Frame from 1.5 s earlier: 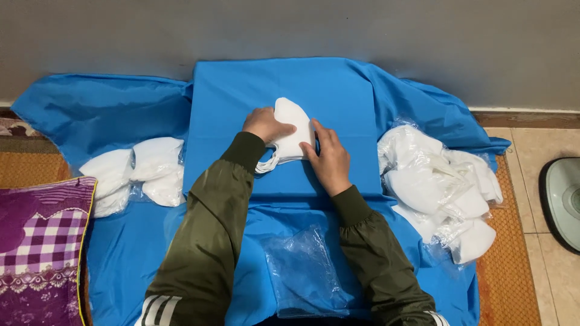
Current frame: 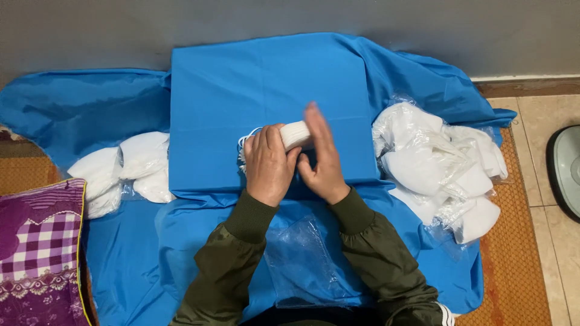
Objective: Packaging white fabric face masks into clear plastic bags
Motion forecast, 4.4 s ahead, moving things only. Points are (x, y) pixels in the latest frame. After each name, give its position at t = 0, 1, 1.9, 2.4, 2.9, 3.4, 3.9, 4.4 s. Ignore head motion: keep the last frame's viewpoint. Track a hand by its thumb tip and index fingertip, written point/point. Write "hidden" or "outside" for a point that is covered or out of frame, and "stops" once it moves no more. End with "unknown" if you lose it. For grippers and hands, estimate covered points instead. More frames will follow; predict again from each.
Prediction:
stack of white face masks: (288, 137) (294, 140) (304, 141) (314, 138) (313, 141) (312, 142) stops
clear plastic bag: (301, 260) (301, 260) (301, 260) (301, 260) (308, 254) (236, 82) (238, 87) (236, 100)
left hand: (298, 150)/(283, 128) (300, 151)/(288, 133) (283, 170)/(275, 140) (285, 192)/(274, 182) (283, 240)/(281, 228) (224, 88)/(190, 82) (248, 120)/(230, 93) (240, 115)/(244, 94)
right hand: (302, 153)/(304, 112) (311, 155)/(324, 107) (320, 141)/(334, 104) (330, 136)/(346, 101) (329, 141)/(341, 107) (326, 140)/(338, 108) (323, 141)/(331, 112) (324, 142)/(331, 112)

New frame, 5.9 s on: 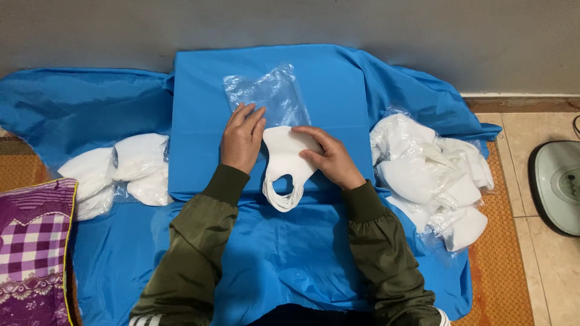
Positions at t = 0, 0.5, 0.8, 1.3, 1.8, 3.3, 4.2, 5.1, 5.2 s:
stack of white face masks: (290, 161) (285, 163) (285, 157) (284, 155) (277, 155) (278, 144) (273, 113) stops
clear plastic bag: (267, 101) (277, 105) (280, 106) (276, 111) (276, 114) (274, 115) (270, 117) stops
left hand: (262, 121)/(264, 107) (272, 139)/(280, 123) (262, 145)/(238, 119) (264, 150)/(266, 143) (267, 155)/(266, 149) (254, 159)/(256, 146) (254, 159)/(239, 134) (270, 146)/(259, 121) (270, 142)/(248, 122)
right hand: (299, 153)/(294, 129) (295, 150)/(291, 137) (297, 147)/(295, 135) (299, 143)/(294, 132) (302, 177)/(284, 137) (290, 142)/(274, 130) (276, 132)/(266, 107) (282, 142)/(280, 120) (279, 142)/(281, 120)

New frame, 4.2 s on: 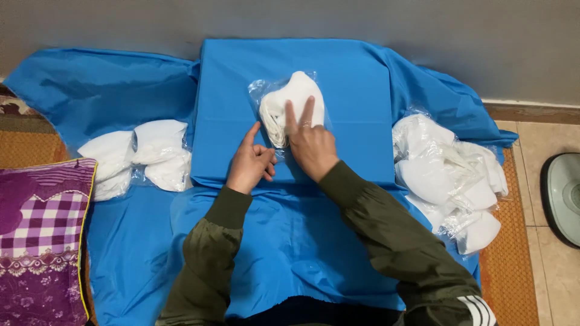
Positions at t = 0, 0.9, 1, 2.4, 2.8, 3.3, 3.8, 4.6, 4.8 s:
stack of white face masks: (294, 105) (295, 101) (294, 100) (299, 104) (302, 107) (301, 112) (333, 166) (426, 143) (426, 143)
clear plastic bag: (290, 109) (290, 108) (290, 106) (296, 113) (297, 107) (297, 113) (328, 166) (426, 141) (426, 141)
left hand: (271, 150)/(256, 125) (288, 138)/(279, 113) (288, 135)/(267, 112) (281, 160)/(277, 140) (275, 129)/(264, 136) (278, 132)/(262, 118) (307, 188)/(296, 157) (165, 166)/(147, 174) (152, 155)/(141, 172)
right hand: (295, 125)/(287, 98) (301, 135)/(301, 112) (298, 135)/(303, 113) (330, 142)/(325, 139) (331, 126)/(332, 127) (330, 128)/(334, 128) (359, 179)/(370, 154) (388, 149)/(384, 134) (363, 142)/(355, 132)

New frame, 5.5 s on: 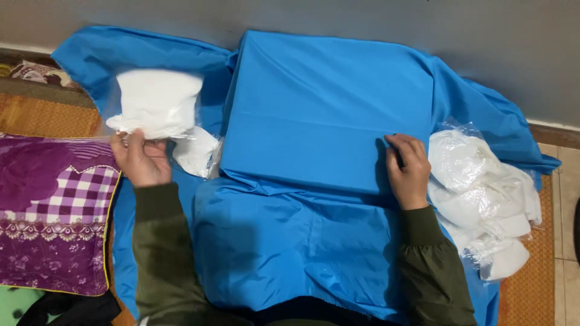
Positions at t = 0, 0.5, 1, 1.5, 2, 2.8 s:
stack of white face masks: (157, 103) (333, 135) (363, 183) (351, 133) (343, 138) (380, 83)
clear plastic bag: (154, 105) (327, 136) (361, 188) (346, 134) (410, 73) (301, 251)
left hand: (140, 131)/(123, 127) (302, 158)/(289, 139) (309, 150)/(316, 134) (342, 131)/(333, 102) (341, 71)/(350, 54) (282, 160)/(285, 147)
right hand: (387, 150)/(385, 137) (361, 151)/(375, 120) (396, 161)/(408, 157) (379, 145)/(379, 119) (354, 152)/(368, 113) (391, 86)/(423, 74)

